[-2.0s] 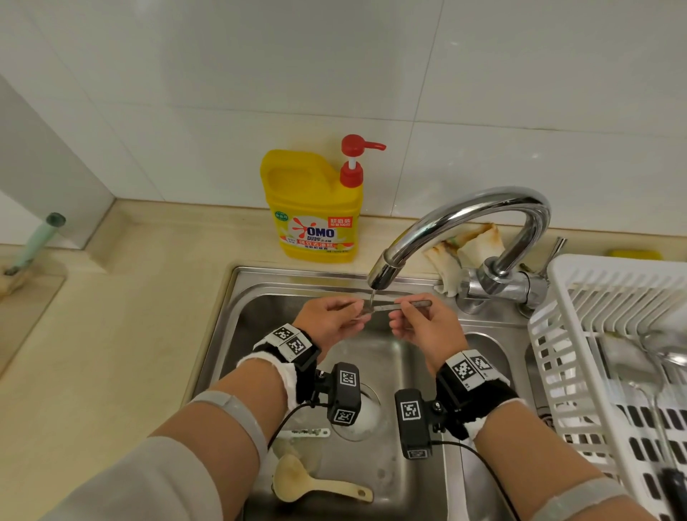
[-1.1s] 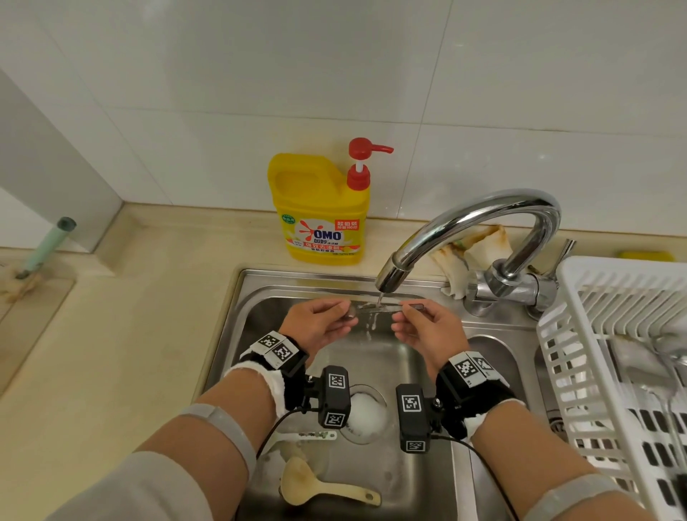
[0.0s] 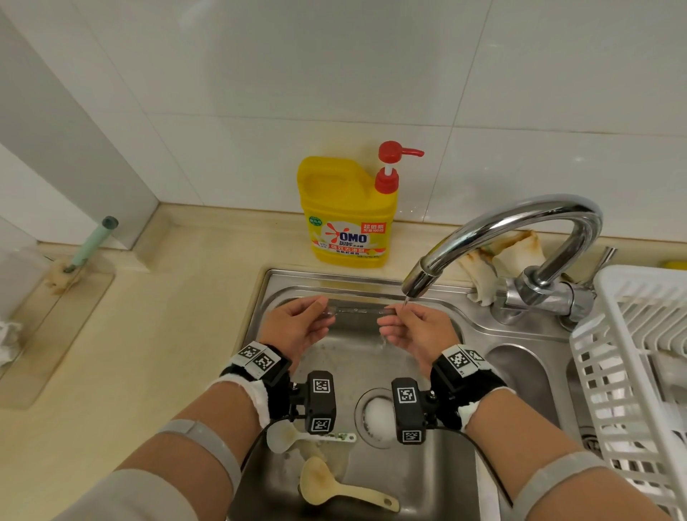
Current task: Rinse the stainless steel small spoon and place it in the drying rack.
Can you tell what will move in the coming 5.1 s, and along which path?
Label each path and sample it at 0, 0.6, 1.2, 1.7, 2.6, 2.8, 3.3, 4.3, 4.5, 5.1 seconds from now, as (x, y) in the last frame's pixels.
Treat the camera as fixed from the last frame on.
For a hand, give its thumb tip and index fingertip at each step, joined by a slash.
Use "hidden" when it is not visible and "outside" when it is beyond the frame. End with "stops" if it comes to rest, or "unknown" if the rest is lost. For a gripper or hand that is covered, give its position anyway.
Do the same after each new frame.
small stainless steel spoon: (360, 310) (399, 312) (403, 317) (369, 315) (427, 319) (435, 319) (434, 320) (420, 379) (510, 398) outside
left hand: (324, 300)/(327, 298) (361, 308)/(371, 307) (366, 315)/(365, 306) (329, 307)/(334, 308) (380, 328)/(393, 321) (394, 329)/(400, 317) (394, 319)/(403, 318) (413, 351)/(425, 336) (452, 365)/(472, 365) (593, 430)/(605, 437)
right hand: (398, 306)/(386, 311) (439, 302)/(425, 305) (438, 317)/(433, 313) (397, 314)/(394, 314) (456, 312)/(442, 311) (464, 312)/(451, 313) (461, 312)/(449, 315) (419, 387)/(423, 389) (499, 405)/(503, 407) outside

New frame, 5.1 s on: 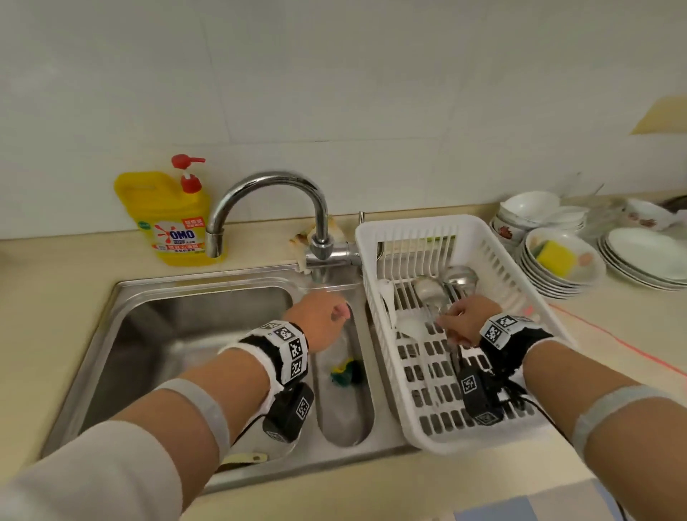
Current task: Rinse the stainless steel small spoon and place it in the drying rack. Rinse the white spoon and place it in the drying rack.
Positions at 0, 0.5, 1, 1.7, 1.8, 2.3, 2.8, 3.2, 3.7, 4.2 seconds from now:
small stainless steel spoon: (441, 321) (441, 358) (443, 370) hidden hidden hidden hidden hidden hidden hidden
white spoon with green-patterned handle: (176, 416) (176, 416) (176, 416) (176, 416) (176, 416) (167, 428) (186, 356) (225, 295) (242, 282) (234, 281)
left hand: (340, 315)/(348, 318) (347, 334)/(352, 334) (340, 326)/(347, 327) (193, 363)/(205, 361) (172, 368)/(184, 367) (139, 365)/(149, 364) (165, 347)/(174, 346) (206, 315)/(203, 296) (227, 307)/(228, 297) (224, 307)/(226, 307)
right hand: (438, 318)/(448, 331) (437, 363)/(447, 355) (437, 339)/(446, 338) (243, 369)/(235, 356) (235, 382)/(233, 373) (207, 426)/(203, 420) (219, 344)/(213, 350) (260, 293)/(253, 295) (271, 275)/(263, 276) (265, 265)/(253, 271)

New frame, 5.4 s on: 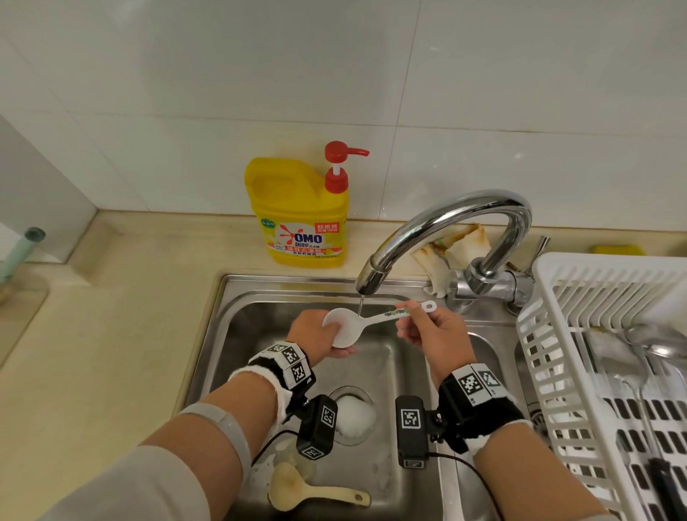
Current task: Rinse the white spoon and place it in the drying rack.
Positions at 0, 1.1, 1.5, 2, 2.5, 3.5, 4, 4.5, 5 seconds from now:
white spoon with green-patterned handle: (372, 320) (299, 313) (312, 317) (333, 315) (346, 318) (390, 308) (371, 312) (385, 315) (388, 317)
left hand: (337, 326)/(343, 324) (254, 309)/(260, 299) (275, 316)/(276, 307) (301, 328)/(301, 312) (311, 326)/(315, 312) (353, 318)/(358, 324) (345, 335)/(347, 308) (348, 307)/(354, 315) (344, 306)/(354, 303)
right hand: (413, 304)/(398, 307) (347, 316)/(343, 308) (355, 308)/(353, 308) (363, 303)/(356, 304) (358, 311)/(357, 315) (374, 313)/(373, 327) (409, 301)/(397, 307) (424, 314)/(415, 314) (428, 317)/(423, 320)

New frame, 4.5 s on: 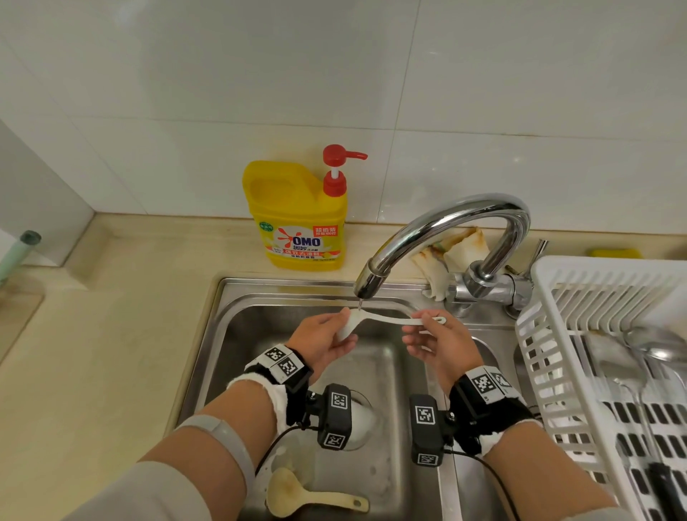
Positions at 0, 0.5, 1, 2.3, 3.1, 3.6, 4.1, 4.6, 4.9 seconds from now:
white spoon with green-patterned handle: (383, 319) (386, 320) (385, 314) (301, 312) (359, 314) (383, 327) (362, 352) (388, 367) (477, 392)
left hand: (346, 311)/(353, 318) (342, 310)/(352, 306) (338, 300)/(351, 297) (248, 292)/(262, 298) (316, 309)/(323, 307) (353, 320)/(348, 312) (340, 332)/(346, 321) (340, 353)/(340, 341) (407, 382)/(413, 387)
right hand: (423, 318)/(414, 317) (427, 321)/(421, 323) (422, 321)/(420, 320) (342, 318)/(334, 315) (404, 306)/(396, 303) (429, 309)/(422, 306) (381, 353)/(371, 354) (381, 362)/(388, 375) (472, 386)/(479, 400)

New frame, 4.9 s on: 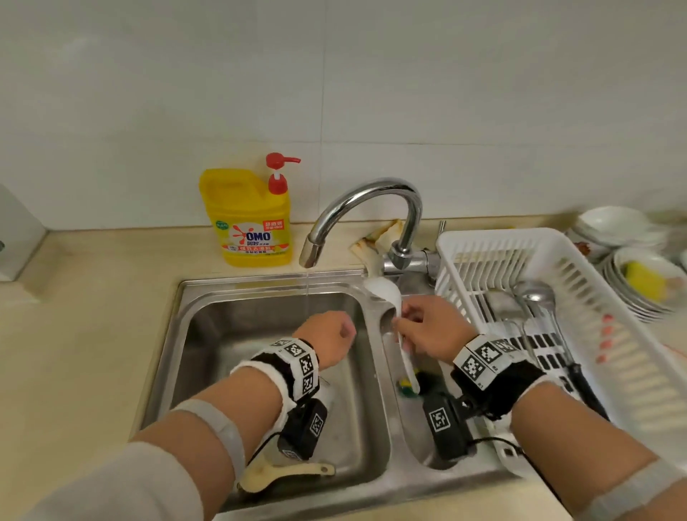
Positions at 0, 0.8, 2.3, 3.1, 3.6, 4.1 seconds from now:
white spoon with green-patterned handle: (398, 325) (518, 349) (499, 384) (512, 406) stops
left hand: (350, 334)/(355, 337) (439, 324)/(440, 325) (436, 323)/(439, 324) (404, 339)/(406, 342) (532, 331)/(530, 325) (536, 352)/(527, 327)
right hand: (394, 321)/(400, 330) (509, 335)/(523, 341) (496, 403)/(497, 390) (483, 295)/(487, 305) (544, 375)/(548, 375) (557, 389)/(556, 390)

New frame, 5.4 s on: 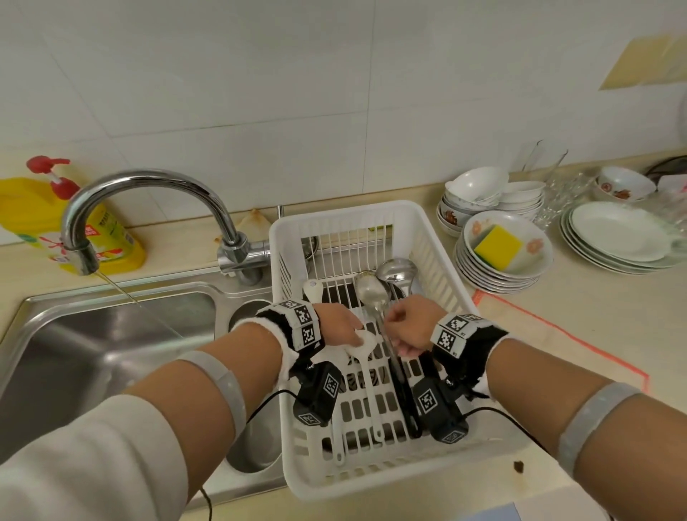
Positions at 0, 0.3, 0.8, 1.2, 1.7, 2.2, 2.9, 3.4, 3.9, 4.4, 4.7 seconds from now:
small stainless steel spoon: (381, 325) (348, 305) (309, 274) (300, 270) (297, 266) (278, 264) (317, 293) (302, 290) (287, 276) (261, 276) (270, 278)
white spoon with green-patterned handle: (336, 414) (336, 414) (336, 414) (336, 414) (336, 414) (336, 414) (336, 414) (336, 414) (341, 356) (309, 310) (303, 310)
white soup spoon: (366, 378) (366, 378) (365, 367) (342, 297) (334, 289) (316, 291) stops
slim white plastic utensil: (315, 297) (315, 297) (315, 297) (315, 297) (315, 297) (306, 305) (370, 388) (368, 394) (366, 402) (364, 410) (364, 410)
left hand: (365, 333)/(359, 325) (355, 296)/(355, 303) (312, 263)/(317, 272) (302, 258)/(306, 268) (297, 255)/(304, 264) (278, 252)/(287, 262) (321, 282)/(325, 291) (304, 279)/(309, 288) (285, 264)/(293, 273) (261, 262)/(270, 268) (268, 263)/(278, 270)
right hand: (384, 329)/(385, 335) (343, 293)/(349, 299) (358, 378)/(373, 377) (341, 305)/(354, 307) (343, 297)/(353, 301) (305, 314)/(319, 308) (374, 396)/(388, 398) (339, 382)/(359, 384) (332, 359)/(343, 361) (312, 309)/(320, 314) (308, 359)/(323, 363)

